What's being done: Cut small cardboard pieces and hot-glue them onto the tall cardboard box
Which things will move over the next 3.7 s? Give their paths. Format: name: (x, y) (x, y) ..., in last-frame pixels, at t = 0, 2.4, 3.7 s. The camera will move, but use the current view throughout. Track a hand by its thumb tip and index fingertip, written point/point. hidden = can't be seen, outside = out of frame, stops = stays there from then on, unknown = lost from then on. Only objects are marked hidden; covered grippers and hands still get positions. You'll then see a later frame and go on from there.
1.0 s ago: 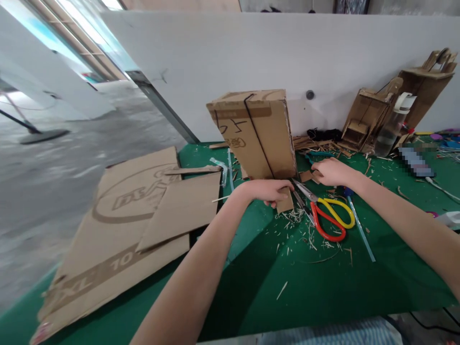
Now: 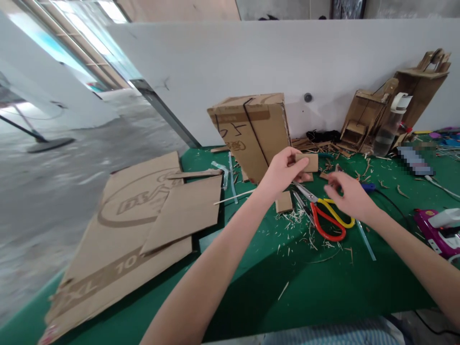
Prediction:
red and yellow scissors: (323, 211) (332, 194) (331, 193)
small cardboard rectangle: (308, 162) (306, 151) (284, 137)
left hand: (310, 161)/(304, 161) (303, 153)/(296, 161) (279, 140)/(278, 139)
right hand: (325, 187)/(324, 180) (323, 201)/(327, 206) (323, 208)/(322, 196)

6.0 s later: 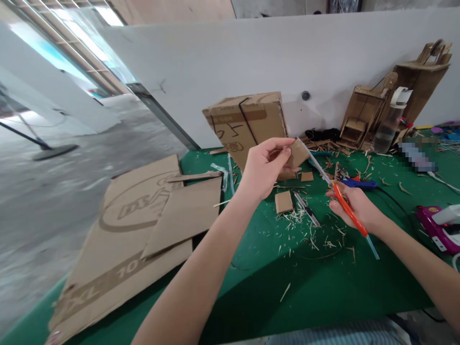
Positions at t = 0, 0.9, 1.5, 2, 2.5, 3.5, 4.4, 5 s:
red and yellow scissors: (336, 192) (339, 190) (339, 190) (339, 175) (344, 180) (341, 190) stops
small cardboard rectangle: (297, 153) (303, 149) (307, 151) (312, 135) (296, 139) (308, 151) stops
left hand: (290, 150)/(295, 143) (303, 151)/(301, 159) (307, 155)/(301, 166) (311, 136)/(306, 146) (295, 138)/(296, 142) (306, 164)/(311, 136) (305, 168)/(309, 140) (306, 168)/(308, 141)
right hand: (327, 204)/(325, 192) (329, 195)/(334, 204) (328, 194)/(334, 205) (326, 170)/(333, 187) (331, 189)/(332, 196) (332, 201)/(334, 205) (332, 203)/(334, 204) (331, 201)/(335, 209)

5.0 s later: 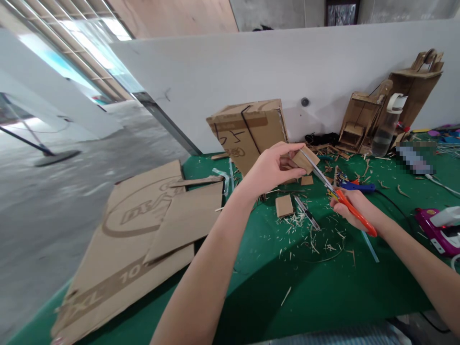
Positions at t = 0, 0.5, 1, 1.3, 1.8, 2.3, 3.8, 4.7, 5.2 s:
red and yellow scissors: (339, 196) (335, 204) (332, 207) (332, 206) (332, 205) (330, 206) (330, 207) (341, 197) (357, 181)
small cardboard rectangle: (305, 159) (297, 169) (294, 173) (293, 172) (294, 172) (294, 174) (296, 174) (297, 174) (312, 202)
left hand: (306, 173)/(307, 146) (298, 187)/(308, 160) (294, 190)/(305, 164) (293, 189)/(304, 163) (295, 188)/(305, 163) (292, 192)/(305, 167) (294, 184)/(304, 168) (308, 181)/(304, 177) (307, 199)/(318, 187)
right hand: (330, 205)/(334, 212) (324, 218)/(332, 218) (326, 225)/(321, 212) (326, 223)/(320, 214) (325, 223)/(320, 212) (318, 221)/(329, 215) (319, 213)/(330, 216) (327, 202)/(335, 208) (344, 184)/(347, 192)

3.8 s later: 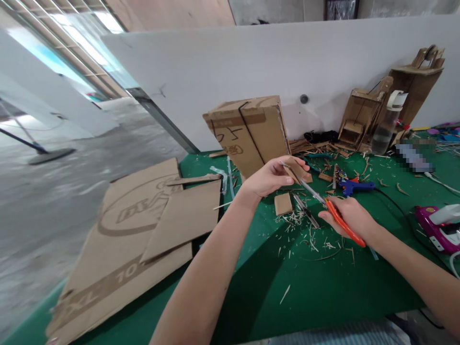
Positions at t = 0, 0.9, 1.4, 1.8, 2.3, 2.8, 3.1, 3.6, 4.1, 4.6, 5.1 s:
red and yellow scissors: (329, 205) (340, 194) (356, 178) (364, 170) (347, 178) (349, 177) (352, 175) (350, 177) (349, 179) (371, 167) (368, 168)
small cardboard rectangle: (295, 172) (296, 172) (311, 202) stops
slim metal utility knife: (307, 212) (307, 212) (307, 212) (310, 213) (323, 201) (330, 197) (330, 208) (330, 217) (321, 216) stops
left hand: (293, 182)/(303, 166) (307, 179)/(303, 176) (306, 198)/(317, 185) (301, 210)/(307, 212) (316, 209)/(321, 210) (310, 206)/(327, 207) (320, 213)/(321, 214) (323, 218)/(331, 208) (268, 192)/(269, 183) (264, 195)/(269, 182) (289, 213)/(288, 196)
right hand: (318, 211)/(330, 215) (326, 200)/(334, 207) (343, 182)/(346, 191) (352, 173)/(358, 188) (338, 186)/(347, 194) (342, 184)/(349, 192) (343, 181)/(349, 190) (339, 183)/(347, 191) (340, 183)/(345, 187) (365, 170)/(374, 164) (362, 173)/(371, 164)

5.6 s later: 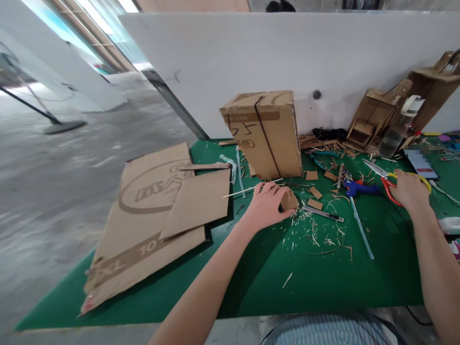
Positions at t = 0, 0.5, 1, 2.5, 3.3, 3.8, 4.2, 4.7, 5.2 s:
thick cardboard square: (289, 199) (292, 194) (278, 182) (277, 187) (278, 186) (288, 198) (297, 208) stops
left hand: (295, 210)/(290, 191) (294, 204)/(294, 183) (283, 192)/(274, 171) (277, 196)/(276, 174) (279, 196)/(275, 175) (293, 209)/(292, 184) (303, 221)/(306, 194) (298, 225)/(304, 202) (298, 224)/(302, 195)
right hand: (391, 183)/(396, 172) (356, 182)/(352, 174) (320, 210)/(312, 210) (289, 241)/(285, 247) (299, 195)/(297, 197) (309, 191)/(306, 193) (314, 178)/(315, 182) (298, 182)/(301, 184) (302, 178)/(299, 178)

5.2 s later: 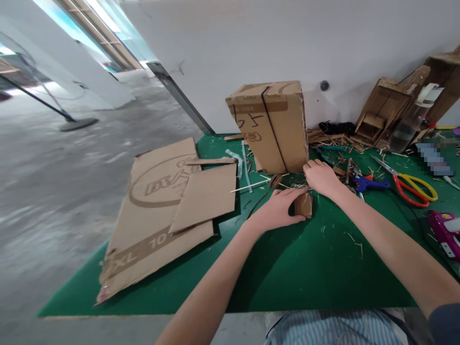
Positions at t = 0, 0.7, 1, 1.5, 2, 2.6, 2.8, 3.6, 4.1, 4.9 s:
thick cardboard square: (303, 205) (313, 213) (315, 212) (315, 208) (313, 208) stops
short wooden stick: hidden (334, 171) (335, 176) (327, 184) (313, 189) (311, 191) (312, 191) (311, 193) hidden hidden
left hand: (305, 219)/(309, 190) (311, 222)/(320, 203) (306, 232)/(321, 203) (313, 219)/(313, 205) (310, 220)/(312, 199) stops
right hand: (309, 172)/(305, 173) (335, 180)/(331, 174) (334, 173)/(330, 176) (336, 169)/(327, 182) (318, 175)/(310, 182) (315, 178)/(309, 184) (318, 178)/(310, 183) (316, 183)/(310, 186) (310, 187)/(303, 190) (313, 185)/(303, 187)

